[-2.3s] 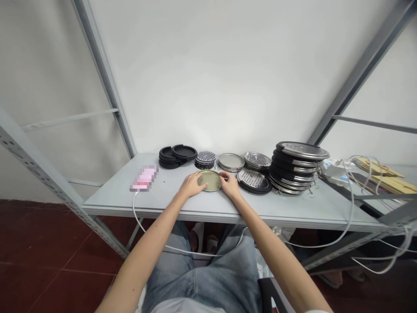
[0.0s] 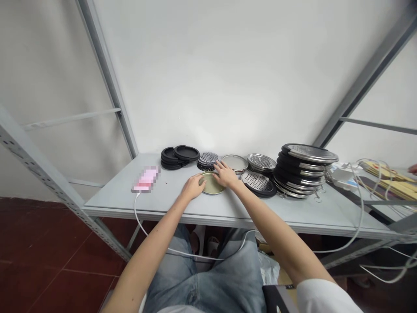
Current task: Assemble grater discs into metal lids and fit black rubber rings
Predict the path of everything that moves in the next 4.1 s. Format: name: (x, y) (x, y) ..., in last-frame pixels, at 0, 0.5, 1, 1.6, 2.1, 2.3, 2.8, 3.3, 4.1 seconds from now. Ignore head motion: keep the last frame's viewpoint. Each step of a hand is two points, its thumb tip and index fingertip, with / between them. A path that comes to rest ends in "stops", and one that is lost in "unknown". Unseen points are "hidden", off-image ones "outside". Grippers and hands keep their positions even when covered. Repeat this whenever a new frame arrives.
perforated metal grater disc: (208, 157) (208, 157) (208, 157) (209, 158) (223, 153) (220, 156) (211, 180) (211, 179) (212, 176)
right hand: (213, 174)/(213, 165) (212, 174)/(212, 164) (213, 174)/(212, 163) (219, 168)/(214, 159) (226, 164)/(220, 154) (228, 169)/(220, 158) (225, 190)/(217, 179) (225, 191)/(218, 182) (227, 180)/(225, 177)

